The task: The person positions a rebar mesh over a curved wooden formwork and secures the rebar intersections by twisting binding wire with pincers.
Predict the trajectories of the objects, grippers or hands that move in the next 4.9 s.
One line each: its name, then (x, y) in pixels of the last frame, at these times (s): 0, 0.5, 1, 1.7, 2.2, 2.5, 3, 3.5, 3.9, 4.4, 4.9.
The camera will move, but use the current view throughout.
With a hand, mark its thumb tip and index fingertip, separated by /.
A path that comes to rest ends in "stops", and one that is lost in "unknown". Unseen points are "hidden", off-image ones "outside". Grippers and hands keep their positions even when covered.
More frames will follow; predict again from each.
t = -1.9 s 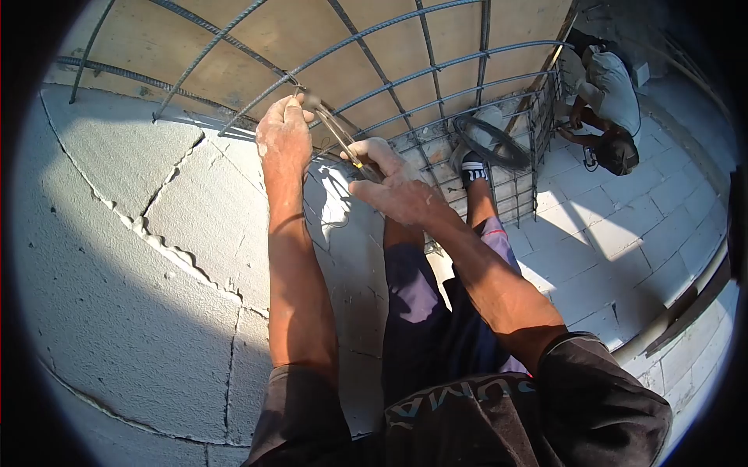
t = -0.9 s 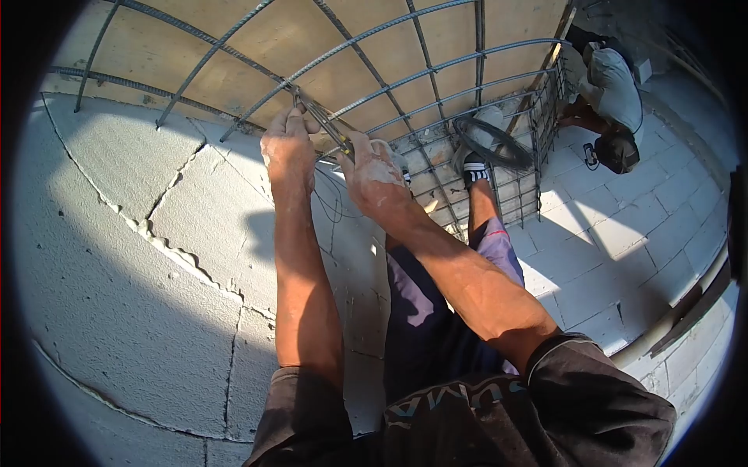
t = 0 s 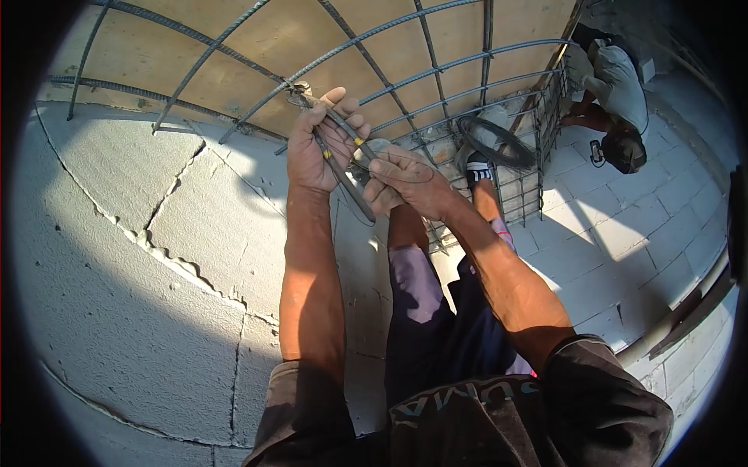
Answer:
steel pincers with yellow bands: (339, 146) (347, 137) (347, 137) (347, 134) (344, 140) (344, 145) (354, 132) (344, 145) (349, 134) (344, 132) (340, 146)
length of thin binding wire: (356, 173) (350, 184) (328, 181) (338, 187) (342, 186) (351, 184) hidden hidden hidden (353, 159) hidden
left hand: (309, 102)/(340, 93) (300, 93)/(330, 91) (300, 109)/(332, 89) (291, 114)/(324, 93) (297, 111)/(318, 99) (313, 107)/(321, 104) (330, 99)/(324, 102) (338, 98)/(340, 114) (330, 97)/(333, 101) (317, 85)/(332, 94) (313, 83)/(326, 92)
right hand: (371, 163)/(369, 173) (380, 153)/(392, 167) (388, 146)/(392, 162) (382, 153)/(385, 157) (373, 165)/(382, 164) (365, 156)/(366, 160) (355, 171)/(374, 129) (345, 171)/(340, 167) (360, 155)/(367, 137) (354, 146)/(364, 147) (331, 156)/(347, 184)

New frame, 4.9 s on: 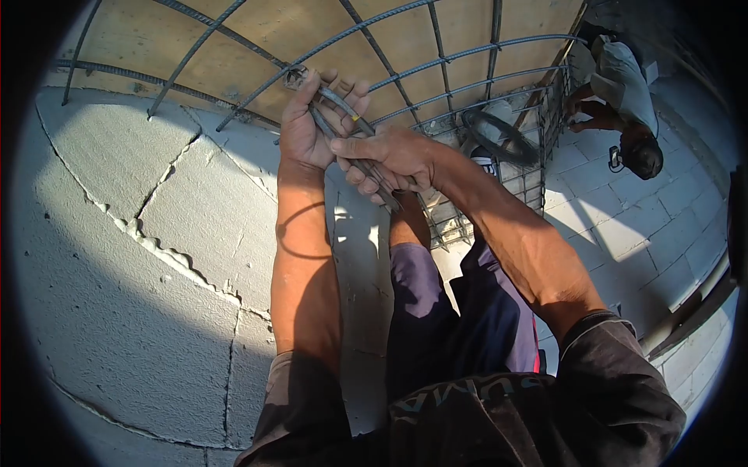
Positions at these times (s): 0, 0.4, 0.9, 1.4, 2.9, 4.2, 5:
steel pincers with yellow bands: (344, 132) (368, 107) (381, 103) (353, 138) (365, 115) (355, 136) (353, 139)
left hand: (317, 67)/(330, 76) (315, 60)/(334, 71) (332, 67)/(344, 72) (322, 68)/(335, 87) (329, 62)/(343, 83) (324, 70)/(335, 86) (328, 75)/(341, 91)
right hand: (334, 142)/(350, 173) (391, 130)/(398, 103) (389, 116)/(397, 101) (351, 162)/(360, 171) (371, 147)/(396, 151) (358, 159)/(356, 177) (356, 167)/(354, 177)

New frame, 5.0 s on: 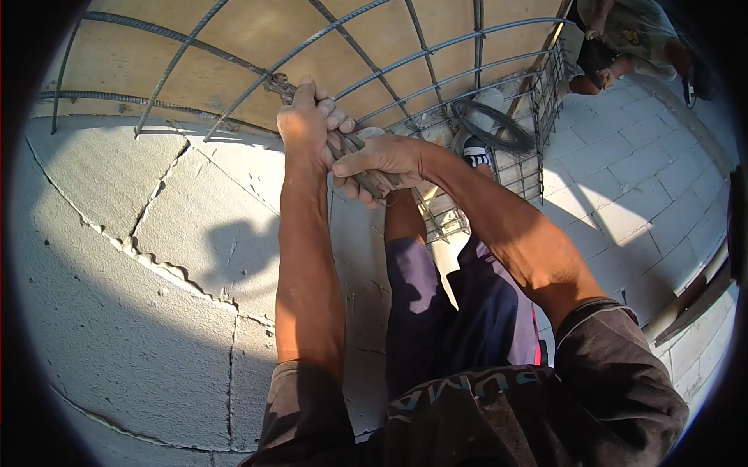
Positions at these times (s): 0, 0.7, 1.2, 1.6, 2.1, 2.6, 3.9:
steel pincers with yellow bands: (335, 140) (339, 152) (377, 181) (373, 165) (275, 160) (317, 111) (417, 97)
length of thin binding wire: hidden hidden (362, 195) (361, 192) (363, 190) (365, 187) (376, 95)
left hand: (306, 78)/(321, 93) (290, 128)/(327, 113) (344, 161)/(363, 148) (336, 160)/(347, 150) (348, 185)/(350, 176) (355, 186)/(357, 179) (363, 79)/(373, 69)
right hand: (340, 169)/(340, 179) (352, 170)/(351, 188) (367, 164)/(367, 160) (361, 176)/(364, 167) (295, 182)/(272, 122) (335, 140)/(334, 107) (395, 116)/(397, 109)

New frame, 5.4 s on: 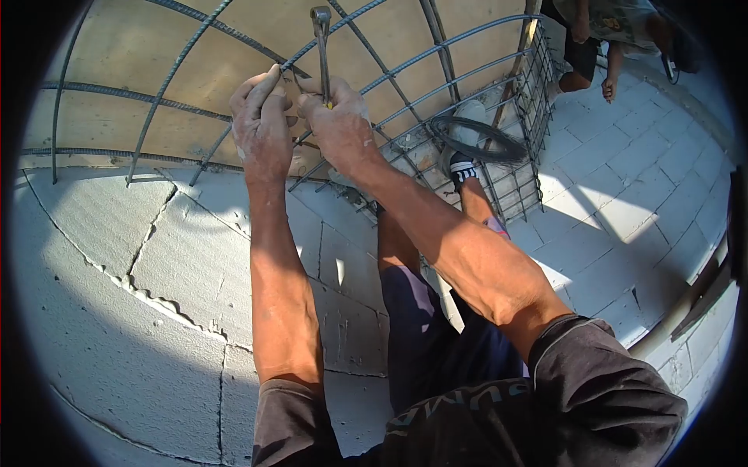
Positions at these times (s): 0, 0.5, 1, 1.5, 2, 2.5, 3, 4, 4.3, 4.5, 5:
steel pincers with yellow bands: (325, 82) (328, 104) (379, 114) (427, 131) (416, 176) (355, 108) (355, 103) (349, 132) (349, 124) (353, 124) (381, 89)
length of thin binding wire: (297, 91) (303, 107) (308, 76) (247, 112) (229, 117) (296, 93) (298, 84) hidden hidden hidden hidden
left hand: (277, 89)/(276, 70) (287, 67)/(284, 76) (293, 62)/(308, 80) (302, 79)/(286, 89) (305, 68)/(289, 81) (307, 85)/(329, 96) (311, 83)/(332, 88) (322, 84)/(341, 85) (316, 80)/(337, 76) (322, 61)/(338, 72) (335, 54)/(346, 64)
right hand: (306, 98)/(307, 94) (301, 121)/(303, 104) (355, 99)/(347, 88) (413, 140)/(404, 142) (425, 193)/(415, 167) (381, 139)/(360, 99) (383, 126)/(374, 89) (355, 136)/(353, 155) (354, 127)/(353, 145) (355, 125)/(359, 132) (410, 113)/(413, 91)

